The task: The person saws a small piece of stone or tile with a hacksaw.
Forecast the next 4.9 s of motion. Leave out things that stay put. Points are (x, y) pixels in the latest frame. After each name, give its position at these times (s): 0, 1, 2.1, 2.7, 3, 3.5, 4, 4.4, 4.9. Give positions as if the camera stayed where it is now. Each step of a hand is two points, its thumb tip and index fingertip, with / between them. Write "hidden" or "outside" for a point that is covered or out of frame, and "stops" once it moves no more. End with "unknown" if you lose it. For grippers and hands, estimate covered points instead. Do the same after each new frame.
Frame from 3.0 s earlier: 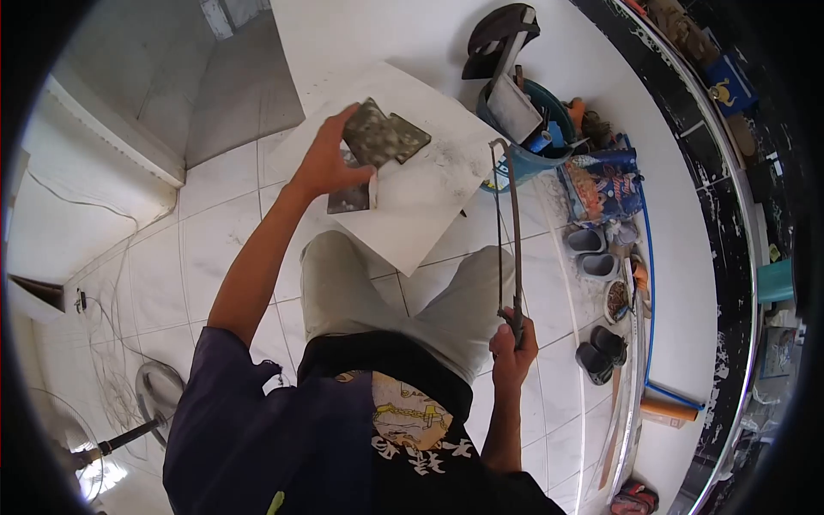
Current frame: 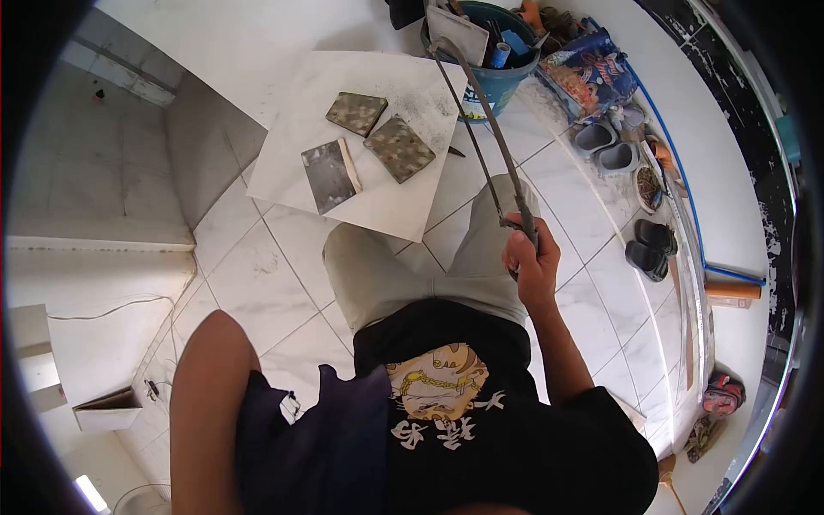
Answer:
hacksaw: hidden (531, 142) (506, 145) (466, 159) (467, 160) (460, 160) stops
larger mottled dark green stone slab: (400, 148) (414, 158) (413, 137) (419, 142) stops

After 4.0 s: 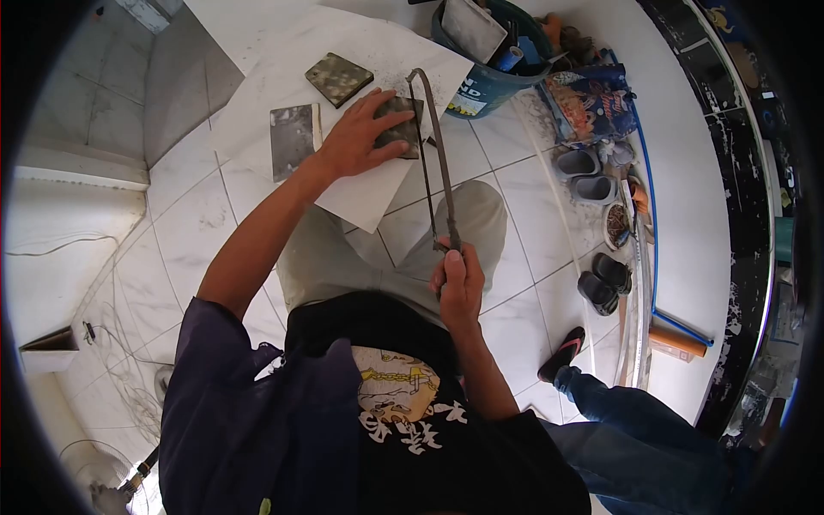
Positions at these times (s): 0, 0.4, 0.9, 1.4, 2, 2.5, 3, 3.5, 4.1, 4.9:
hacksaw: (442, 157) (439, 159) (437, 161) (437, 162) (434, 160) (427, 125) (456, 81) (520, 123) (475, 132) (447, 145)
larger mottled dark green stone slab: (398, 127) (399, 127) (395, 128) (398, 128) (399, 125) (397, 126) (398, 122) (399, 95) (413, 115) (410, 117)
left hand: (401, 145)/(409, 114) (403, 145)/(410, 113) (387, 113)/(394, 84) (412, 135)/(408, 106) (412, 130)/(408, 106) (411, 131)/(407, 106) (409, 150)/(405, 103) (397, 123)/(389, 60) (400, 147)/(411, 95) (397, 146)/(421, 93)
right hand: (454, 251)/(438, 245) (447, 254)/(434, 248) (443, 255)/(433, 248) (442, 255)/(433, 247) (442, 258)/(436, 251) (434, 209)/(432, 213) (466, 172)/(448, 174) (517, 259)/(490, 237) (484, 244)/(463, 234) (455, 238)/(444, 236)

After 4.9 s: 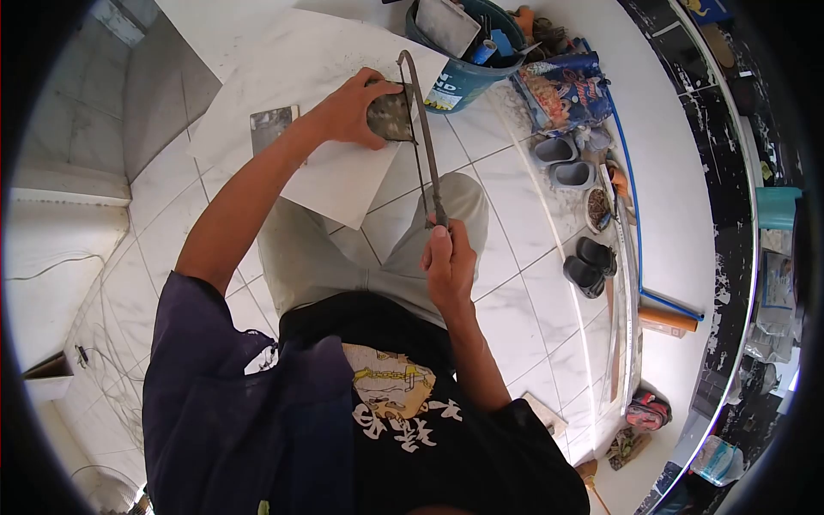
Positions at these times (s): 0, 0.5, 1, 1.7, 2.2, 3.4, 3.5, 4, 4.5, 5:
hacksaw: (426, 138) (429, 140) (428, 136) (415, 85) (413, 76) (412, 71) (417, 95) (405, 53) (411, 71) (409, 58)
left hand: (377, 142)/(398, 89) (375, 143)/(383, 77) stops
right hand: (440, 227)/(429, 227) (441, 231)/(431, 233) (440, 225)/(429, 223) (425, 168)/(424, 182) (426, 152)/(420, 166) (423, 147)/(419, 163) (430, 174)/(423, 185) (425, 138)/(418, 154) (428, 145)/(422, 158) (420, 117)/(417, 134)

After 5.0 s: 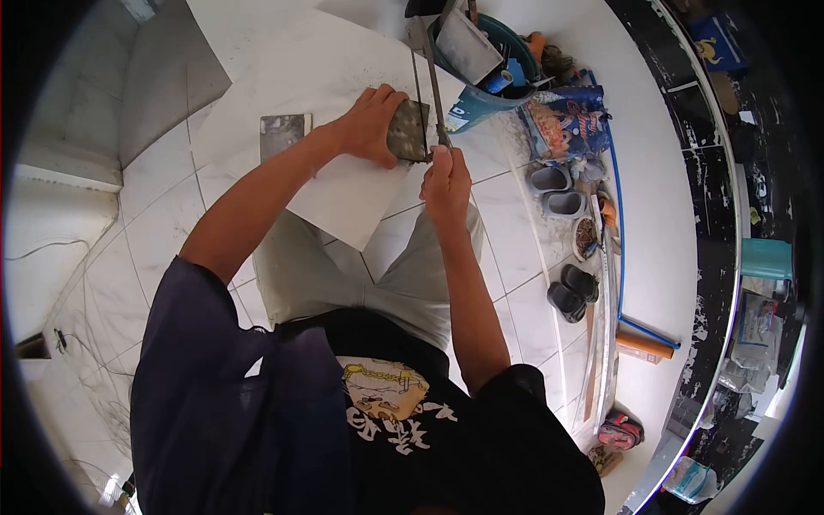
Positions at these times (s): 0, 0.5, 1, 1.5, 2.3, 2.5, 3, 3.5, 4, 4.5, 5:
hacksaw: (434, 85) (425, 88) (414, 76) (425, 111) (438, 161) (424, 113) (437, 155) (439, 167) (426, 115) (426, 106) (421, 80)
right hand: (438, 147)/(431, 162) (426, 152)/(420, 163) (425, 140)/(417, 151) (437, 187)/(425, 192) (447, 240)/(434, 236) (438, 195)/(432, 203) (448, 240)/(438, 246) (451, 253)/(438, 252) (439, 192)/(425, 199) (436, 184)/(426, 194) (430, 139)/(419, 156)

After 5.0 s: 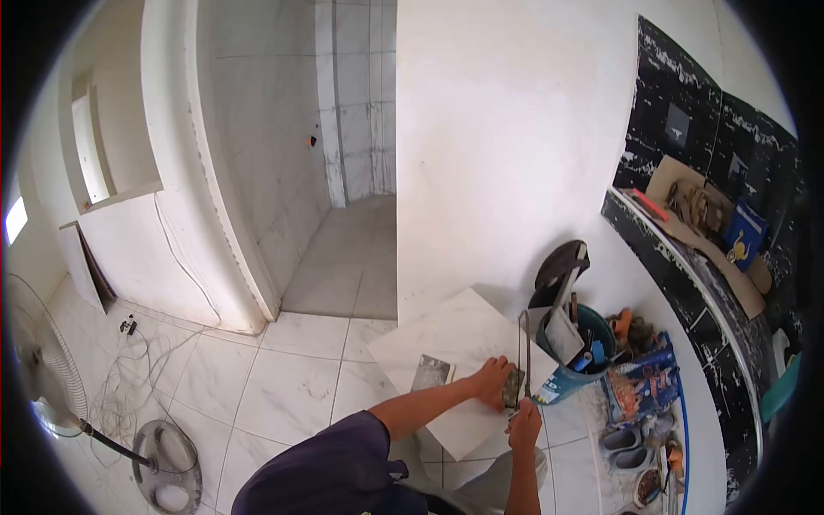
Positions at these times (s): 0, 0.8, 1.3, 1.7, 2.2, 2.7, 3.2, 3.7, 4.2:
hacksaw: (528, 358) (527, 366) (529, 367) (528, 410) (527, 415) (528, 412) (526, 408) (526, 407) (522, 361)
larger mottled dark green stone slab: (511, 386) (511, 386) (512, 386) (511, 387) (509, 385) (510, 386) (511, 387) (511, 386) (502, 368)
left hand: (498, 410)/(514, 367) (499, 407)/(513, 367) (499, 409)/(513, 367) (500, 407)/(513, 365) (499, 406)/(511, 364) (500, 406)/(513, 364) (499, 406)/(514, 364) (500, 405)/(515, 363) (493, 395)/(505, 350)
right hand: (525, 398)/(515, 409) (525, 411)/(518, 422) (527, 412)/(518, 419) (524, 467)/(512, 469) (523, 467)/(512, 469) (524, 458)/(512, 461) (521, 455)/(513, 459) (521, 453)/(515, 456) (507, 402)/(510, 406)

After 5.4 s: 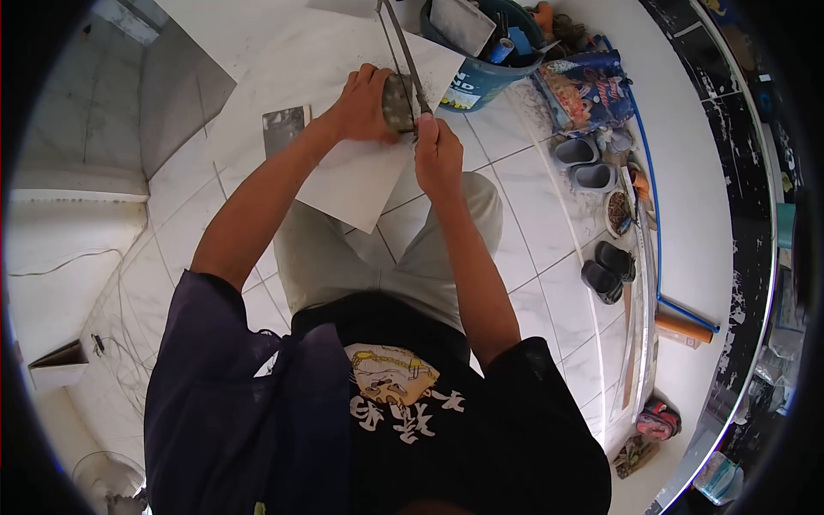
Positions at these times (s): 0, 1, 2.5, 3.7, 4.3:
hacksaw: (408, 58) (407, 54) (408, 59) (423, 125) (410, 147)
right hand: (429, 125)/(418, 134) (428, 120)/(421, 141) (427, 129)/(421, 146) (445, 202)/(440, 209) (434, 231)/(441, 223)

